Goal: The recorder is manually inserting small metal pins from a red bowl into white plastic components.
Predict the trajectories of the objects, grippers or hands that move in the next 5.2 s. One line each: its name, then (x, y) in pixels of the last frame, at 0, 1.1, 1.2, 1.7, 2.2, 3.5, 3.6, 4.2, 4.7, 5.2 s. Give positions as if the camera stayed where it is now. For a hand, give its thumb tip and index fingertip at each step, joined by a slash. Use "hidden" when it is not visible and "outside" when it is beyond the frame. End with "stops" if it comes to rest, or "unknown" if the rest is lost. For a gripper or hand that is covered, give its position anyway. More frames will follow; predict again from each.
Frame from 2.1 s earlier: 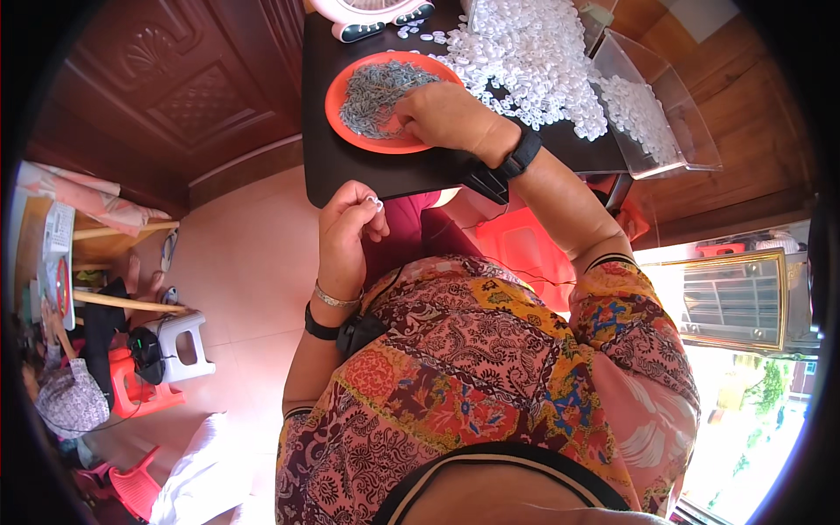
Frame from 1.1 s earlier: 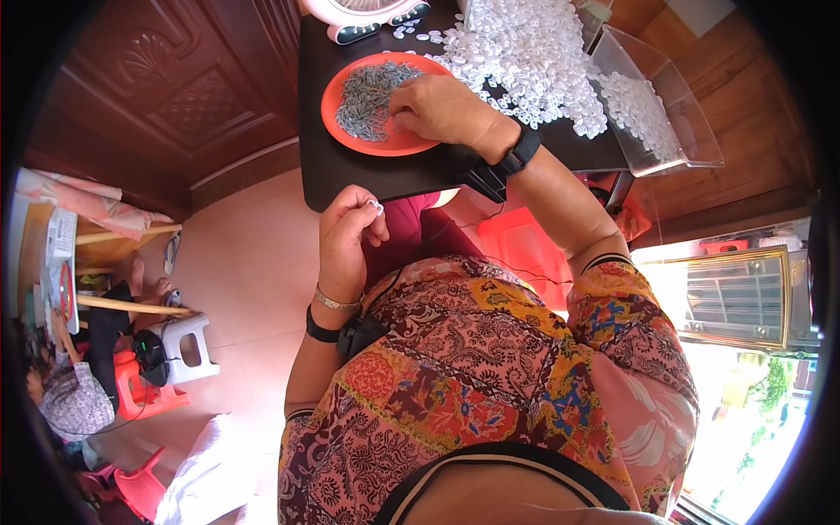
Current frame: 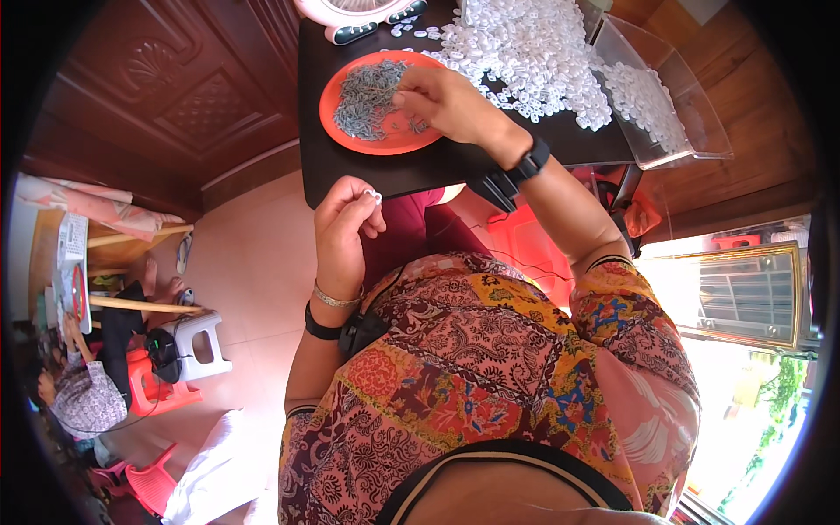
white plastic clip piece: hidden hidden hidden hidden hidden (457, 96) (433, 119) (411, 71) (390, 67) (366, 155)
right hand: (397, 103)/(405, 104) (372, 178)/(379, 188) (373, 180)/(381, 189) (375, 188)/(385, 195) (478, 95)/(478, 88) (463, 99)/(448, 87) (441, 123)/(425, 111) (412, 76)/(409, 63) (396, 72)/(395, 64) (378, 148)/(369, 143)

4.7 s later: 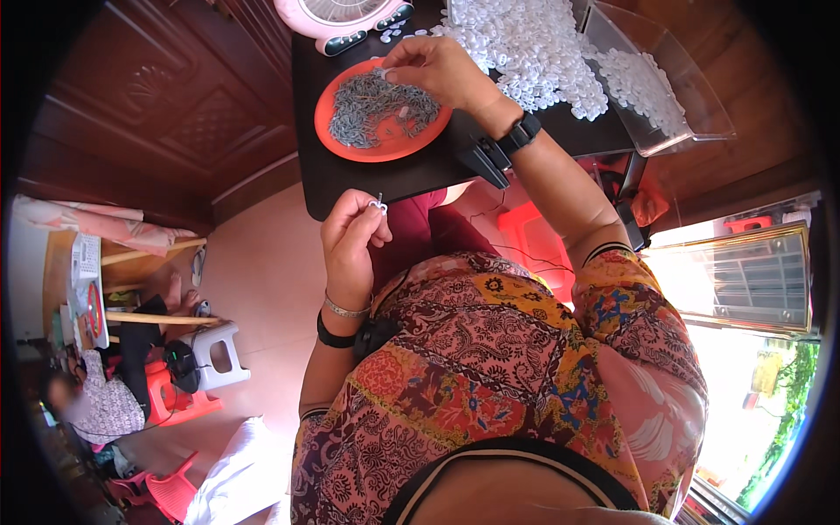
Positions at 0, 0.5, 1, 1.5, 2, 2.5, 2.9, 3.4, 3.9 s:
white plastic clip piece: (378, 206) (365, 201) (363, 204) (366, 205) (370, 210) (372, 212) (382, 210) (384, 216) (391, 219)
white plastic clip piece: (383, 74) (364, 163) (363, 186) (365, 195) (367, 200) (371, 205) (381, 205) (382, 211) (389, 210)
small metal pin: (381, 198) (366, 192) (364, 196) hidden hidden hidden hidden hidden hidden
left hand: (371, 207)/(379, 217) (361, 202)/(367, 211) (360, 205)/(365, 213) (360, 203)/(368, 210) (350, 201)/(367, 206) (349, 202)/(368, 213) (357, 198)/(375, 221) (361, 204)/(378, 226) (368, 208)/(383, 224)
right hand: (390, 78)/(388, 70) (375, 155)/(367, 151) (373, 183)/(363, 176) (376, 211)/(363, 194) (375, 224)/(363, 202) (373, 223)/(365, 200) (380, 223)/(376, 206) (383, 228)/(381, 213) (389, 233)/(388, 205)

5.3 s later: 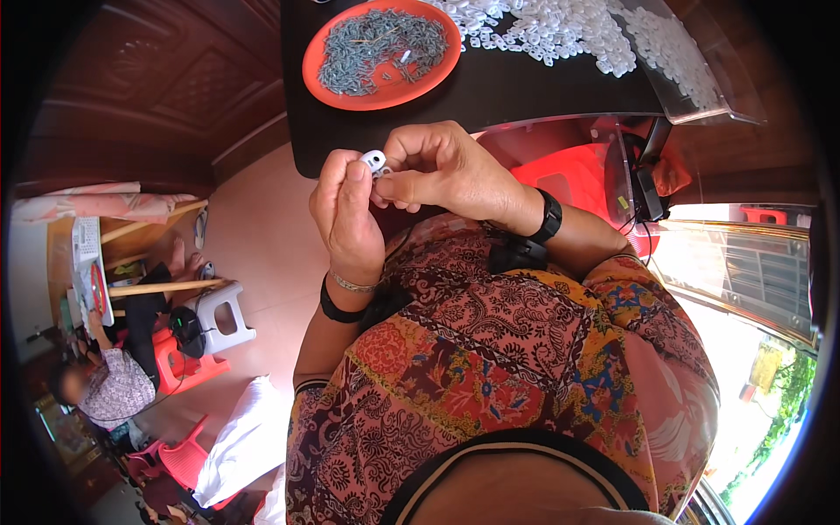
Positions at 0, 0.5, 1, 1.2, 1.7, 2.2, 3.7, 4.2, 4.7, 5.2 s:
white plastic clip piece: (373, 160) (374, 159) (385, 166) (384, 169) (390, 172) (378, 163) (371, 157) stops
left hand: (351, 162)/(371, 168) (356, 159)/(375, 171) (361, 158)/(375, 188) (361, 162)/(375, 190) (367, 166)/(385, 188) (355, 166)/(374, 174) (354, 163)/(373, 163) stops
right hand: (381, 188)/(391, 188) (378, 182)/(389, 183) (383, 194)/(375, 157) (380, 196)/(373, 166) (383, 192)/(381, 169) (381, 196)/(380, 157) (382, 178)/(395, 185) (381, 171)/(396, 181) stops

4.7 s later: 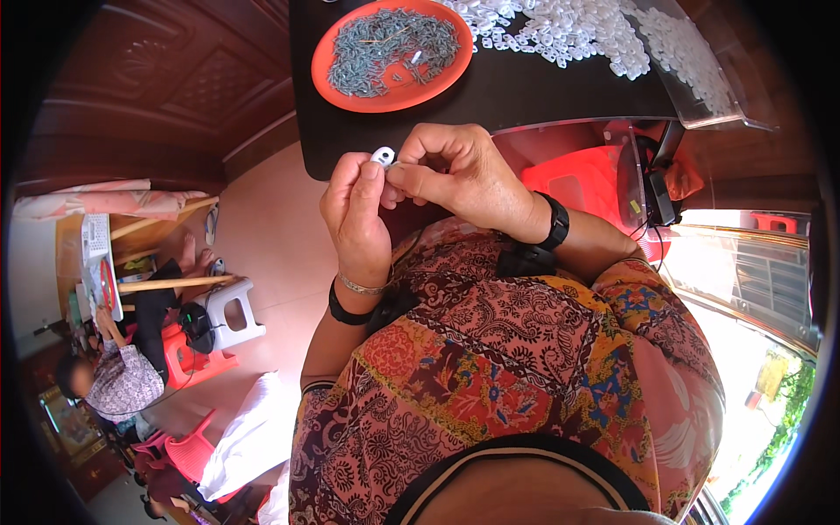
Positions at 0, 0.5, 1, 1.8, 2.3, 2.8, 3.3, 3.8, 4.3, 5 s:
white plastic clip piece: (390, 165) (391, 166) (394, 166) (407, 180) (406, 185) (403, 175) outside hidden hidden hidden
white plastic clip piece: (382, 156) (383, 157) (387, 158) (405, 172) (404, 179) (402, 169) outside hidden hidden hidden
white plastic clip piece: (416, 56) (416, 56) (416, 56) (416, 56) (416, 56) (416, 56) (416, 56) (416, 56) (397, 51) (384, 140)
left hand: (368, 164)/(386, 166) (370, 166)/(388, 166) (371, 162)/(390, 179) (386, 169)/(401, 193) (386, 175)/(398, 204) (379, 166)/(402, 183) (387, 170)/(399, 191) (405, 171)/(414, 192) (381, 158)/(400, 174) (384, 141)/(401, 147)
right hand: (393, 172)/(407, 184) (397, 172)/(409, 182) (399, 176)/(412, 178) (404, 195)/(403, 173) (401, 201)/(404, 181) (403, 195)/(401, 168) outside (473, 29)/(465, 21) (419, 53)/(411, 46) (406, 148)/(400, 132)

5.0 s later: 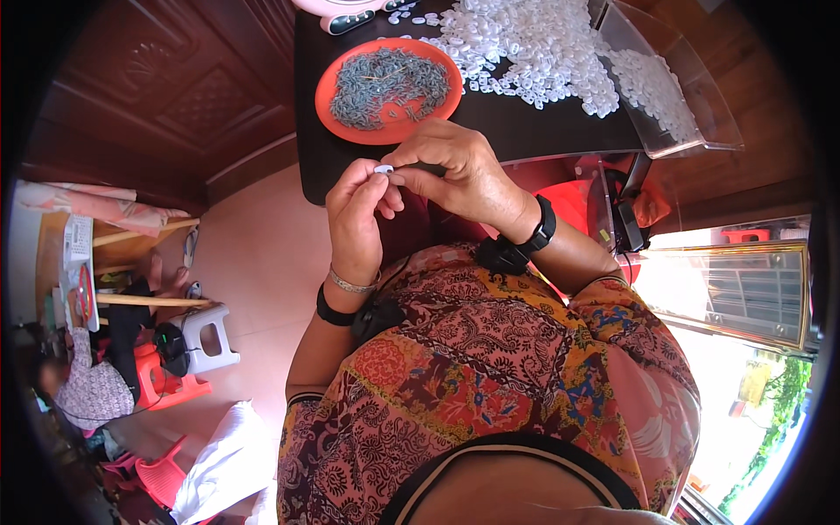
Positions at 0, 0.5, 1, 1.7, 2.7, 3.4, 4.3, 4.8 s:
white plastic clip piece: (383, 169) (389, 187) (398, 198) (352, 184) (368, 194) (364, 171) (377, 183) (393, 194)
left hand: (377, 171)/(392, 178) (399, 195)/(407, 203) (411, 200)/(410, 192) (363, 184)/(376, 198) (367, 192)/(381, 205) (363, 174)/(379, 184) (379, 188)/(383, 202) (387, 198)/(396, 215)
right hand: (397, 179)/(393, 163) (405, 189)/(396, 179) (417, 192)/(403, 181) (410, 109)/(406, 109) (417, 112)/(406, 108) (387, 134)/(383, 138) (388, 180)/(389, 179) (410, 185)/(411, 177)

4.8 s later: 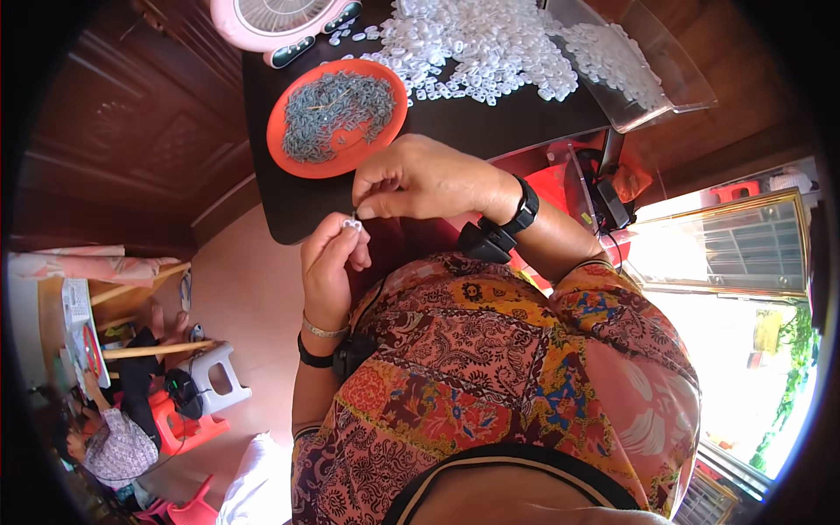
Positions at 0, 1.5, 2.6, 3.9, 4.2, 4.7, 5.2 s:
white plastic clip piece: (352, 224) (317, 209) (336, 217) (339, 217) (345, 216) (349, 224) (352, 227)
white plastic clip piece: hidden (330, 191) (339, 196) (340, 206) (341, 207) (346, 214) (350, 220)
small metal pin: (354, 217) (315, 200) (337, 208) hidden hidden hidden hidden
left hand: (351, 226)/(364, 241) (315, 213)/(332, 223) (334, 221)/(343, 236) (339, 219)/(349, 235) (334, 217)/(352, 217) (333, 215)/(358, 219) (327, 218)/(355, 224)
right hand: (370, 210)/(370, 202) (342, 188)/(327, 182) (348, 191)/(339, 188) (351, 213)/(340, 202) (355, 227)/(343, 207) (350, 236)/(339, 207) (352, 244)/(343, 219)

